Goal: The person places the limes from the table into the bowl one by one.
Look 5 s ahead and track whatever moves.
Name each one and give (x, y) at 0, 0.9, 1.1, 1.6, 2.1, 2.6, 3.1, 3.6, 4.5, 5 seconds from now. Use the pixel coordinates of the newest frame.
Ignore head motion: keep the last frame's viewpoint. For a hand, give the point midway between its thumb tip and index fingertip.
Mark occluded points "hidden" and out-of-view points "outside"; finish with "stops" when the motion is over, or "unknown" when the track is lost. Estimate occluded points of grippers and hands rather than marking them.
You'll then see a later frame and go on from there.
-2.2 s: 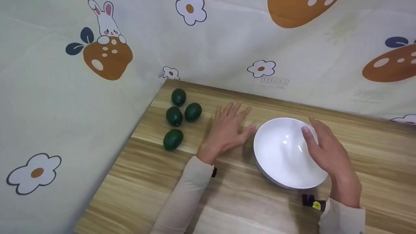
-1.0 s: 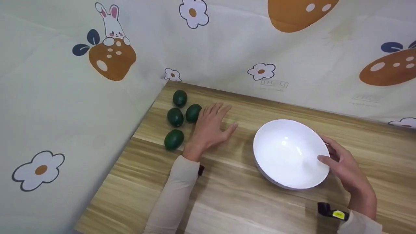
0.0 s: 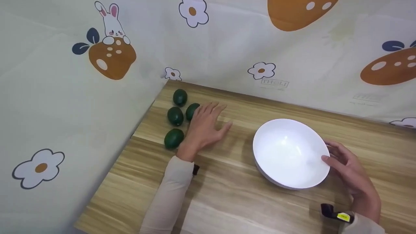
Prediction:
left hand: (226, 116) (205, 114) (201, 115) (197, 114) (197, 115) (198, 116) stops

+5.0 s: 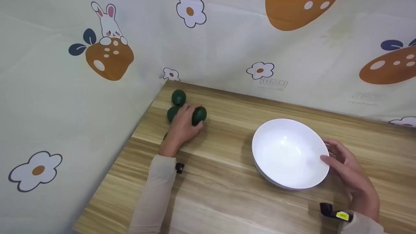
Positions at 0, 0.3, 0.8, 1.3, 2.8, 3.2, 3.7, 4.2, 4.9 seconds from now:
dark green lime: (199, 116) (199, 115) (201, 115) (203, 114) (213, 113) (213, 113) (214, 112) (217, 109) (222, 111)
left hand: (199, 115) (200, 115) (202, 114) (204, 114) (214, 113) (214, 113) (215, 112) (218, 109) (223, 110)

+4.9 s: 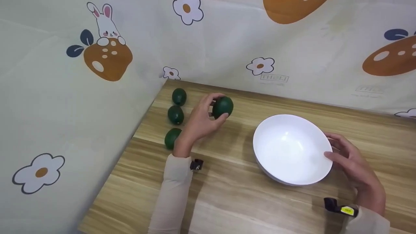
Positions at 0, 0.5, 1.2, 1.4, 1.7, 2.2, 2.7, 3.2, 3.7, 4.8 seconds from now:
dark green lime: (222, 108) (230, 110) (237, 113) (240, 114) (243, 116) (248, 118) (251, 119) (256, 124) (259, 127) (268, 132)
left hand: (224, 107) (231, 110) (239, 113) (242, 114) (246, 116) (251, 119) (255, 120) (259, 124) (263, 128) (271, 134)

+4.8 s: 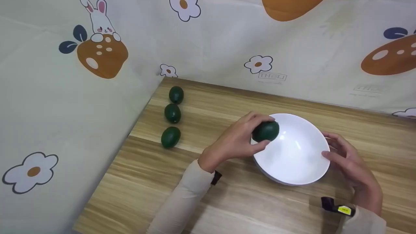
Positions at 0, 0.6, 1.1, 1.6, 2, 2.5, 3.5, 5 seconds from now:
dark green lime: (265, 131) (271, 134) (278, 138) (279, 139) (278, 138) (277, 138) (290, 148) (290, 148)
left hand: (269, 134) (273, 136) (279, 140) (283, 142) (282, 142) (281, 142) (282, 141) (258, 127)

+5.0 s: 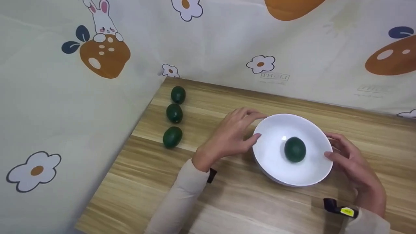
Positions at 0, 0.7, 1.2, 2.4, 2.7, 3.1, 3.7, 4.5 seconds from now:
left hand: (260, 127) (248, 122) (238, 117) (225, 112) (223, 112) (220, 111) (210, 109) (192, 105)

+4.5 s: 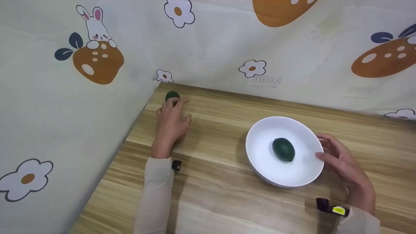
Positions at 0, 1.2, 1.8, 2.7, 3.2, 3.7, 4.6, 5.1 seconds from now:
dark green lime: (169, 118) (169, 118) (171, 117) (172, 118) (173, 116) (174, 114) (177, 112) (179, 111)
left hand: (187, 109) (179, 114) (173, 116) (173, 118) (175, 115) (176, 113) (179, 111) (181, 112)

